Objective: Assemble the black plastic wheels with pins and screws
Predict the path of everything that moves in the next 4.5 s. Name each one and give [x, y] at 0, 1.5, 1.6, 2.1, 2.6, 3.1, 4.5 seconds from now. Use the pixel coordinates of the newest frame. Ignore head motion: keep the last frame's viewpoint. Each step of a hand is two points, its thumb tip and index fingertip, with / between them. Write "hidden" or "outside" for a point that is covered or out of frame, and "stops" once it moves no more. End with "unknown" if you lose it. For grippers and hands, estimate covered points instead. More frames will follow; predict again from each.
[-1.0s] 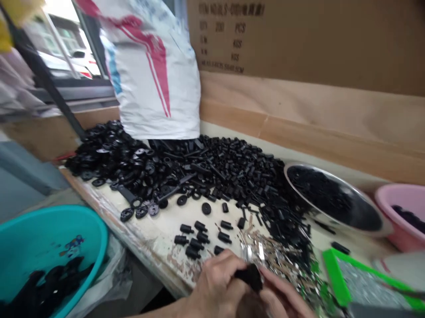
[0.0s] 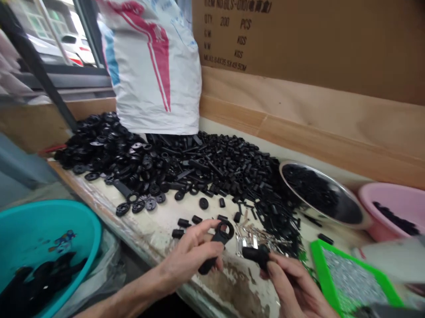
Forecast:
black plastic wheel with stem: [259, 255] [250, 265] [249, 264] [249, 264] [258, 274] outside outside
black plastic arm with ring end: [216, 245] [239, 272] [238, 273] [240, 274] [244, 283] outside outside
grey electric screwdriver: [376, 315] [376, 315] [376, 315] [376, 315] [376, 315] outside outside
left hand: [224, 243]/[225, 231] [244, 281]/[244, 247] [244, 281]/[244, 247] [240, 278]/[246, 243] [264, 284]/[262, 266] outside outside
right hand: [271, 269]/[274, 263] [255, 275]/[256, 259] [254, 274]/[254, 258] [249, 276]/[252, 258] [267, 291]/[266, 271] outside outside

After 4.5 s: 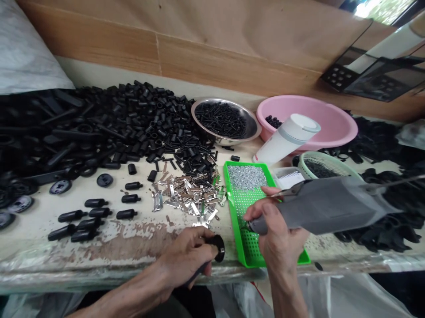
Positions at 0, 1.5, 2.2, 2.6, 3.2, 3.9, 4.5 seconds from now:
grey electric screwdriver: [319, 207] [330, 202] [313, 202] [316, 205] [352, 222] [312, 271] [302, 267]
left hand: [220, 246]/[217, 240] [221, 245]/[221, 247] [220, 243]/[215, 236] [220, 244]/[217, 238] [220, 243]/[221, 244] [219, 244]/[220, 246] [216, 245]/[219, 239]
right hand: [265, 201]/[268, 191] [275, 195]/[273, 186] [257, 201]/[258, 193] [257, 202]/[261, 191] [287, 205]/[284, 191] [255, 240]/[254, 215] [258, 240]/[256, 216]

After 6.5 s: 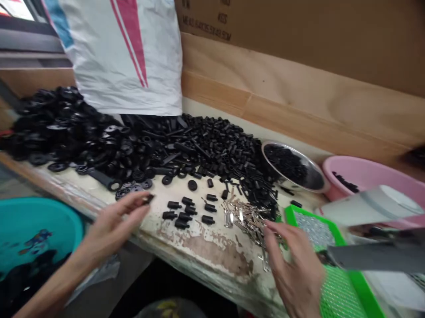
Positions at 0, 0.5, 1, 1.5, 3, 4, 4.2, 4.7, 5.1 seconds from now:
black plastic wheel disc: [147, 200] [214, 243] [218, 236] [218, 240] [227, 245] [228, 266] [227, 269] [238, 258] [250, 256]
flat metal pin: hidden hidden [233, 240] [226, 240] [233, 245] [234, 266] [233, 269] [228, 256] [240, 253]
black cylindrical plastic peg: [208, 220] [208, 220] [208, 220] [208, 220] [208, 220] [208, 220] [208, 220] [214, 227] [220, 233]
left hand: [149, 209]/[149, 198] [213, 241]/[216, 237] [215, 236]/[222, 226] [216, 237]/[222, 229] [225, 238]/[236, 246] [232, 259]/[227, 255] [229, 262]/[227, 257] [203, 230]/[216, 221] [216, 236]/[226, 234]
right hand: [260, 237]/[259, 227] [244, 231]/[243, 234] [242, 244]/[239, 241] [239, 254]/[232, 243] [240, 248]/[231, 244] [237, 266]/[232, 265] [237, 272]/[233, 271] [246, 262]/[245, 261] [258, 259]/[258, 257]

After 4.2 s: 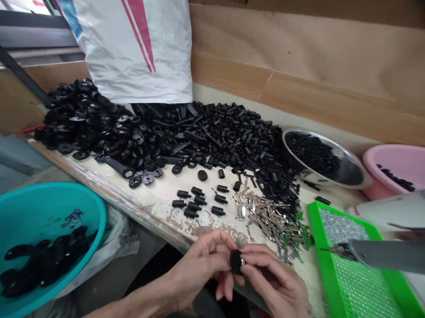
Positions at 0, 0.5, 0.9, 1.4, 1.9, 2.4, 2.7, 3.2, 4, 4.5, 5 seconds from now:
black plastic wheel disc: [236, 261] [249, 253] [263, 251] [259, 246] [274, 242] [257, 243] [255, 243] [257, 246] [267, 250] stops
flat metal pin: [242, 262] [238, 249] [251, 247] [265, 248] [261, 242] [262, 243] [263, 243] [264, 243] [274, 247] [271, 249] [273, 250]
black cylindrical plastic peg: [218, 210] [224, 218] [230, 225] [244, 236] [243, 239] [244, 245] [243, 251] [243, 257] [253, 263] [249, 261] [249, 259]
left hand: [238, 255]/[237, 250] [212, 220]/[226, 213] [226, 228]/[236, 227] [250, 241]/[253, 234] [245, 241]/[250, 235] [247, 246]/[253, 244] [246, 246]/[251, 249] [251, 248]/[252, 258] [263, 254]/[263, 263] [255, 255]/[265, 261] [260, 251]/[264, 260]
right hand: [247, 266]/[243, 265] [258, 257]/[257, 256] [272, 256]/[272, 253] [266, 251]/[268, 249] [283, 247]/[285, 245] [267, 245]/[268, 244] [263, 242]/[263, 241] [264, 246]/[264, 243] [274, 249]/[273, 244] [272, 251]/[272, 248] [270, 252]/[266, 245]

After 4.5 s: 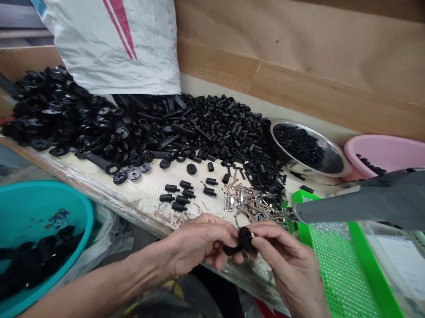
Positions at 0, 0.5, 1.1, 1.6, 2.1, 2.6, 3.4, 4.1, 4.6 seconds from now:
black plastic wheel disc: [246, 239] [248, 240] [252, 238] [247, 229] [247, 234] [251, 232] [253, 248] [252, 240] [241, 236]
flat metal pin: [252, 236] [254, 237] [258, 237] [257, 236] [257, 234] [256, 233] [259, 247] [260, 241] [249, 238]
black cylindrical plastic peg: [232, 249] [231, 247] [239, 244] [236, 232] [238, 236] [238, 234] [241, 252] [241, 244] [233, 237]
left hand: [238, 243]/[246, 248] [242, 239]/[246, 247] [242, 236]/[244, 236] [241, 236]/[239, 232] [242, 239]/[236, 240] [243, 246]/[237, 233] [243, 241]/[245, 249] [245, 235]/[244, 237] [238, 233]/[240, 236]
right hand: [254, 238]/[253, 235] [252, 240]/[248, 233] [255, 250]/[252, 228] [247, 240]/[247, 222] [249, 245]/[248, 226] [248, 242]/[246, 218] [254, 256]/[248, 233] [255, 249]/[248, 227] [247, 244]/[247, 236]

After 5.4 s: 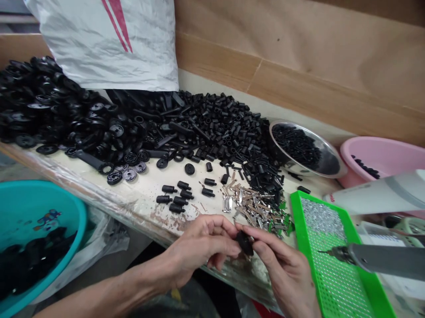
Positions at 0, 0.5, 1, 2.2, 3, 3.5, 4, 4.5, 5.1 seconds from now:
black plastic wheel disc: [245, 244] [245, 238] [247, 236] [246, 238] [238, 233] [235, 229] [239, 226] [235, 226] [238, 230]
flat metal pin: hidden hidden [250, 231] [251, 233] hidden hidden hidden hidden [240, 227]
black cylindrical plastic peg: [234, 244] [235, 246] [236, 245] [233, 247] [218, 233] [216, 229] [226, 228] [222, 226] [224, 221]
left hand: [243, 244]/[241, 239] [242, 239]/[241, 240] [243, 237]/[244, 242] [241, 239]/[245, 239] [230, 236]/[238, 243] [229, 233]/[232, 237] [230, 232]/[228, 229] [228, 231]/[231, 234] [228, 226]/[226, 224]
right hand: [251, 242]/[245, 229] [249, 233]/[243, 226] [251, 230]/[244, 223] [252, 242]/[248, 228] [245, 231]/[241, 225] [242, 229]/[237, 225] [248, 227]/[243, 223] [242, 225]/[235, 222] [243, 228]/[238, 223]

